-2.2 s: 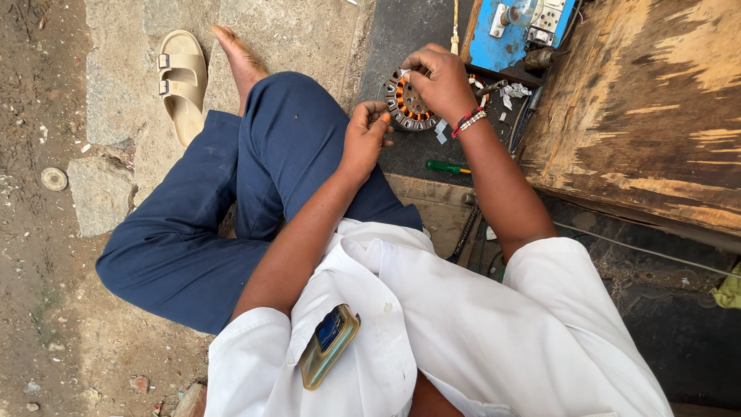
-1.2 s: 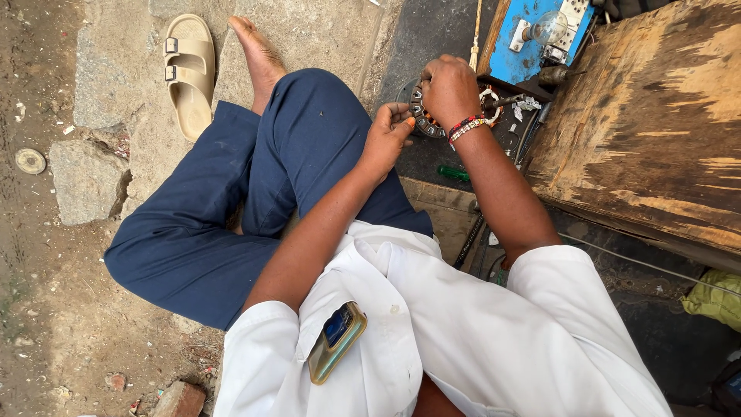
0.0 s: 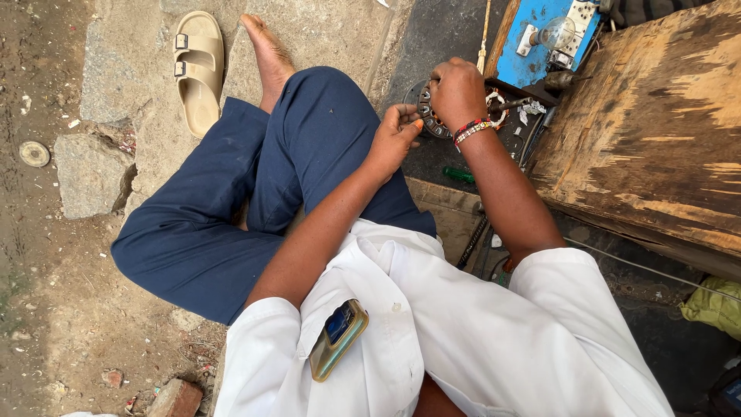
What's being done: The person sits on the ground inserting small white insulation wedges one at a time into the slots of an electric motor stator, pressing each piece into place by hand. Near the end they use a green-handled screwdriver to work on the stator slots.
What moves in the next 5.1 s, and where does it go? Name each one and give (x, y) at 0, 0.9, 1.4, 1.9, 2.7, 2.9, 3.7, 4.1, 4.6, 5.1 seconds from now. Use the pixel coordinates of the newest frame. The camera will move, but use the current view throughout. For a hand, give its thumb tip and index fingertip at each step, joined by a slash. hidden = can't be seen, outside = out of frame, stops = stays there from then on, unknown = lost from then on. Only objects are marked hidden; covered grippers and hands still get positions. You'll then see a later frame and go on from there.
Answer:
round motor stator with copper windings: (445, 109) (444, 104) (445, 101) (442, 103) (435, 103) (436, 104) (433, 103) (435, 102) (434, 106) (431, 114)
left hand: (424, 117)/(419, 102) (420, 119)/(416, 104) (419, 118)/(415, 105) (416, 116)/(411, 102) (409, 120)/(405, 107) (407, 119)/(405, 105) (406, 120)/(403, 106) (410, 116)/(405, 102) (411, 116)/(406, 102) (405, 117)/(394, 102)
right hand: (433, 83)/(434, 79) (421, 106)/(435, 77) (415, 106)/(429, 76) (428, 103)/(431, 79) (411, 105)/(419, 90) (413, 107)/(419, 82) (408, 106)/(414, 84) (432, 82)/(434, 61) (407, 79)/(411, 63) (410, 76)/(408, 71)

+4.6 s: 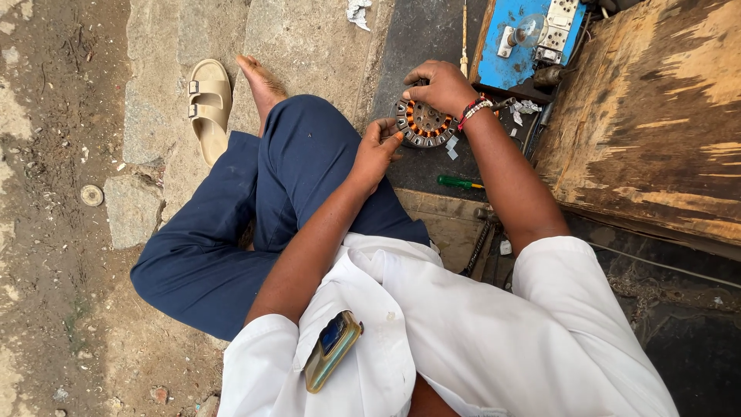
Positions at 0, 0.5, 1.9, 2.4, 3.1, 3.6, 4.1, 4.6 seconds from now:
left hand: (403, 128)/(399, 115) (399, 130)/(390, 116) (397, 113)/(396, 107) (400, 112)/(400, 103) (401, 115)/(398, 98) (393, 115)/(389, 101) (385, 119)/(376, 101) (384, 114)/(372, 90)
right hand: (396, 93)/(398, 78) (398, 91)/(398, 85) (393, 107)/(392, 94) (410, 105)/(409, 98) (410, 108)/(405, 105) (472, 141)/(472, 133) (438, 155)/(448, 150) (437, 156)/(447, 157)

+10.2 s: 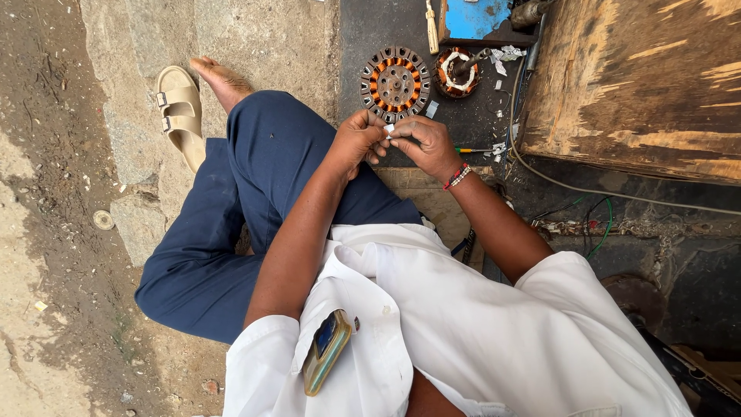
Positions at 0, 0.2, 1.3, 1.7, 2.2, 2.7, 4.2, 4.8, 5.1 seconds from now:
small white insulation wedge: (389, 129) (389, 128) (393, 130) (397, 128) (396, 128) (397, 125) (400, 122) (405, 114) (404, 112)
left hand: (384, 131)/(383, 128) (383, 127)/(384, 125) (388, 129)/(390, 128) (394, 135)/(394, 126) (394, 134)/(395, 127) (393, 132)/(394, 126) (400, 129)/(395, 122) (402, 123)/(398, 114) (401, 120)/(395, 115)
right hand: (393, 141)/(394, 134) (394, 138)/(395, 133) (397, 134)/(398, 134) (401, 131)/(401, 131) (402, 130)/(402, 128) (403, 128)/(401, 121) (407, 123)/(404, 117) (412, 115)/(410, 109) (409, 116)/(407, 110)

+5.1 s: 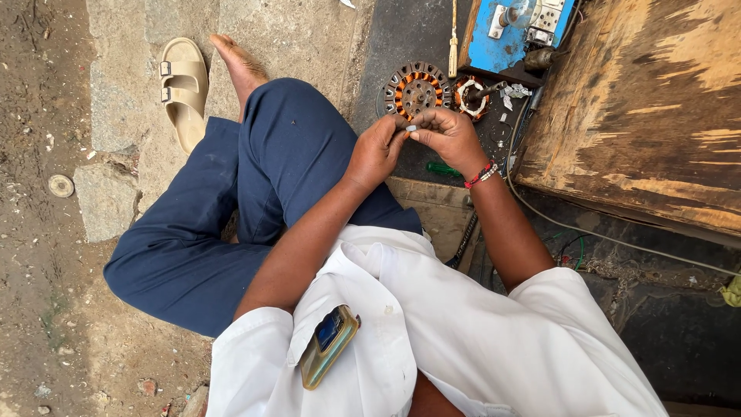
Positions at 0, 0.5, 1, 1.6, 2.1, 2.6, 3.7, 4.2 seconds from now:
small white insulation wedge: (411, 127) (457, 82) (454, 62) (416, 73) hidden hidden hidden hidden
left hand: (407, 134)/(403, 128) (389, 102)/(378, 81) (391, 106)/(388, 90) (401, 122)/(394, 99) (401, 119)/(400, 95) (401, 121)/(403, 95) stops
right hand: (414, 133)/(413, 127) (458, 85)/(460, 79) (453, 58)/(460, 51) (416, 79)/(420, 71) (408, 94)/(410, 87) stops

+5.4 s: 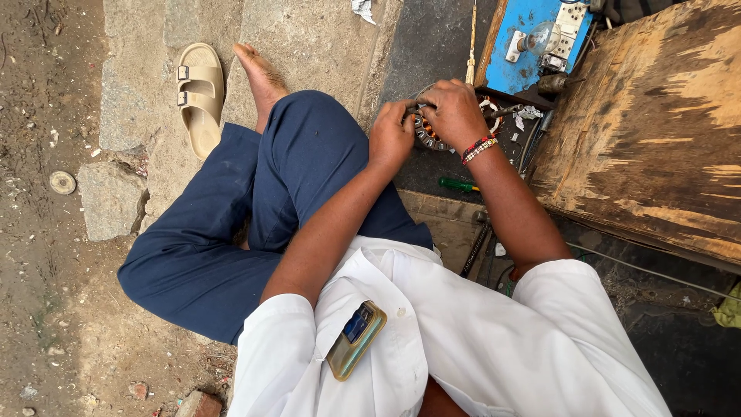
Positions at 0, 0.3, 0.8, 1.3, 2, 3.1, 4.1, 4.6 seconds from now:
left hand: (412, 113)/(414, 99) (413, 113)/(415, 102) (411, 112)/(413, 102) (413, 111)/(414, 102) (414, 109)/(415, 101) (416, 109)/(418, 101) (412, 117)/(416, 110) (408, 130)/(417, 104)

